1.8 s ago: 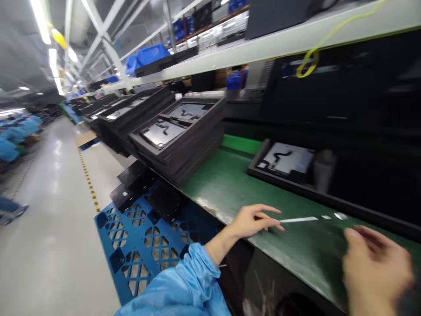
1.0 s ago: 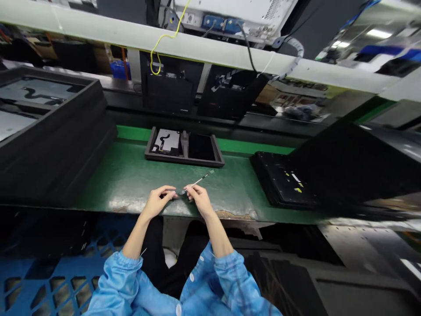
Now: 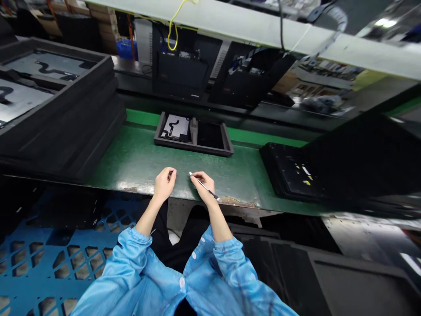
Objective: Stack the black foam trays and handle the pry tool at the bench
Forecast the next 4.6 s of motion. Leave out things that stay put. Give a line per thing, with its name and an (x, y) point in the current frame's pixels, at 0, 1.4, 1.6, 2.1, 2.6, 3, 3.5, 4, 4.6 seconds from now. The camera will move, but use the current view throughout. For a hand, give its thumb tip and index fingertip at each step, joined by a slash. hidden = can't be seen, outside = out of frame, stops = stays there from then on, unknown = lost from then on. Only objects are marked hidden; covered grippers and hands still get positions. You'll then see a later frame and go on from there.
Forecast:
thin metal pry tool: (205, 187) (205, 176) (206, 177) (203, 189) (200, 187) (179, 187) (178, 194) (175, 192) (175, 192)
left hand: (175, 172)/(177, 174) (185, 181)/(187, 172) (185, 180)/(189, 172) (181, 197)/(185, 189) (181, 200)/(184, 193) (187, 215)/(192, 214) (187, 234)/(186, 228) stops
right hand: (191, 176)/(192, 176) (196, 170)/(196, 166) (196, 171)/(195, 167) (190, 182)/(188, 183) (193, 179)/(189, 187) (170, 185)/(168, 185) (164, 194)/(171, 196) (163, 191)/(169, 194) (163, 191)/(168, 194)

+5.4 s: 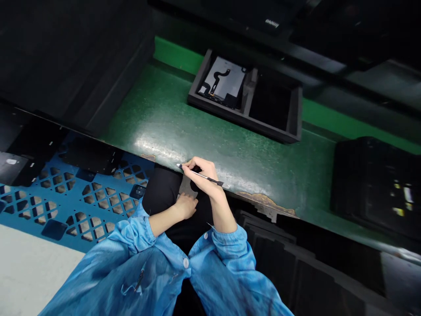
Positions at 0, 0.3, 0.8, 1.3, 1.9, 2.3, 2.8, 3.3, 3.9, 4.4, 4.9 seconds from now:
thin metal pry tool: (201, 176) (201, 177) (202, 177) (205, 177) (202, 177) (203, 178) (204, 179) (203, 178) (204, 178) (210, 177) (214, 175)
left hand: (197, 210)/(196, 203) (197, 210)/(196, 203) (197, 210)/(196, 203) (197, 210)/(196, 202) (196, 209)/(195, 202) (196, 209)/(195, 202) (196, 209)/(195, 201) (196, 209)/(195, 202) (196, 209)/(195, 202) (201, 201)/(203, 198) (172, 173)/(174, 159)
right hand: (184, 168)/(191, 174) (183, 168)/(191, 174) (183, 168)/(191, 174) (184, 168)/(191, 174) (184, 168)/(191, 175) (183, 169)/(191, 176) (184, 168)/(191, 175) (184, 168)/(192, 175) (183, 169)/(191, 175) (190, 165)/(198, 172) (194, 163)/(199, 170)

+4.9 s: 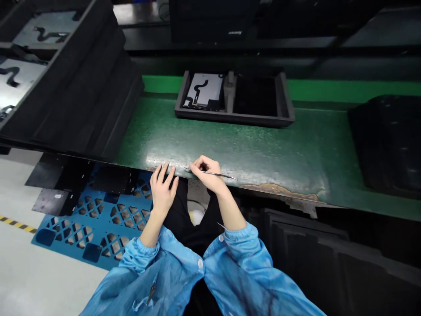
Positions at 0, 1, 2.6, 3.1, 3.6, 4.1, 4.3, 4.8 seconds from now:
thin metal pry tool: (210, 174) (219, 173) (249, 193) (216, 160) (214, 154) (216, 151) (220, 156) (222, 156)
left hand: (176, 179)/(175, 167) (209, 209)/(209, 208) (218, 186)/(221, 194) (220, 202)/(217, 205) (215, 210)/(214, 206) stops
right hand: (190, 166)/(197, 171) (203, 161)/(201, 168) (236, 189)/(236, 186) (201, 151)/(200, 147) (201, 154)/(199, 159) (197, 158)/(202, 163) (195, 161)/(208, 168) (197, 154)/(206, 164)

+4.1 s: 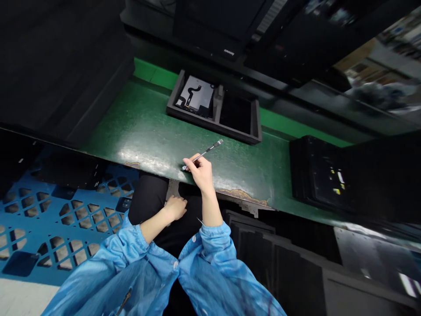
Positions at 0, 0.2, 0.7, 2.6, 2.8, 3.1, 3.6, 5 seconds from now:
thin metal pry tool: (203, 154) (206, 160) (208, 161) (241, 163) (244, 165) (242, 164) (246, 156) (247, 175)
right hand: (184, 159)/(187, 165) (181, 161)/(192, 169) (185, 155)/(191, 166) (233, 149)/(230, 147) (239, 150)/(237, 147) (235, 151)/(234, 147) (233, 153)/(222, 162) (243, 166)/(239, 164)

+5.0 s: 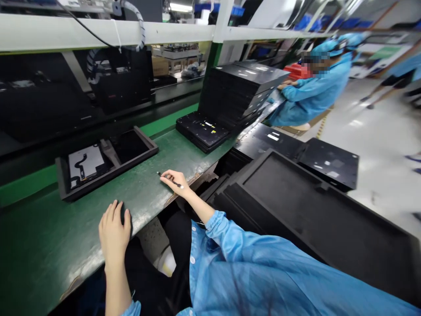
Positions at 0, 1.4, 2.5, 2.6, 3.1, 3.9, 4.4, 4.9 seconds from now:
thin metal pry tool: (170, 180) (174, 162) (183, 153) stops
right hand: (162, 179)/(162, 178) (168, 173)/(168, 167) (169, 173)/(166, 166) (168, 174)/(165, 168) (166, 176)/(162, 173) (165, 177)/(162, 176) stops

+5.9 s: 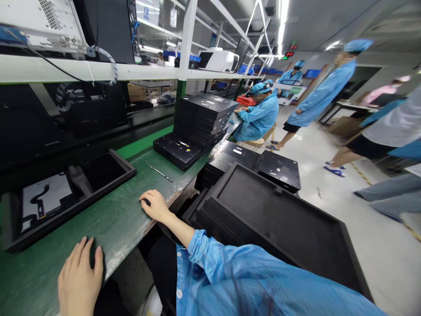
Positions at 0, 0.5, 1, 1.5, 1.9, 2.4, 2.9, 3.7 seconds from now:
black foam tray with two screens: (78, 191) (78, 191) (78, 191) (78, 191) (78, 191) (78, 191) (82, 187) (104, 237)
left hand: (99, 251)/(93, 238) (99, 251)/(93, 238) (98, 251)/(92, 239) (99, 252)/(92, 238) (100, 252)/(91, 235) (101, 248)/(95, 236) (42, 247)/(5, 253) outside
right hand: (142, 201)/(139, 201) (142, 202)/(139, 202) (142, 202)/(139, 202) (142, 202)/(139, 201) (141, 202)/(139, 202) (144, 199)/(141, 198) (130, 171)/(134, 165) (163, 213)/(158, 199)

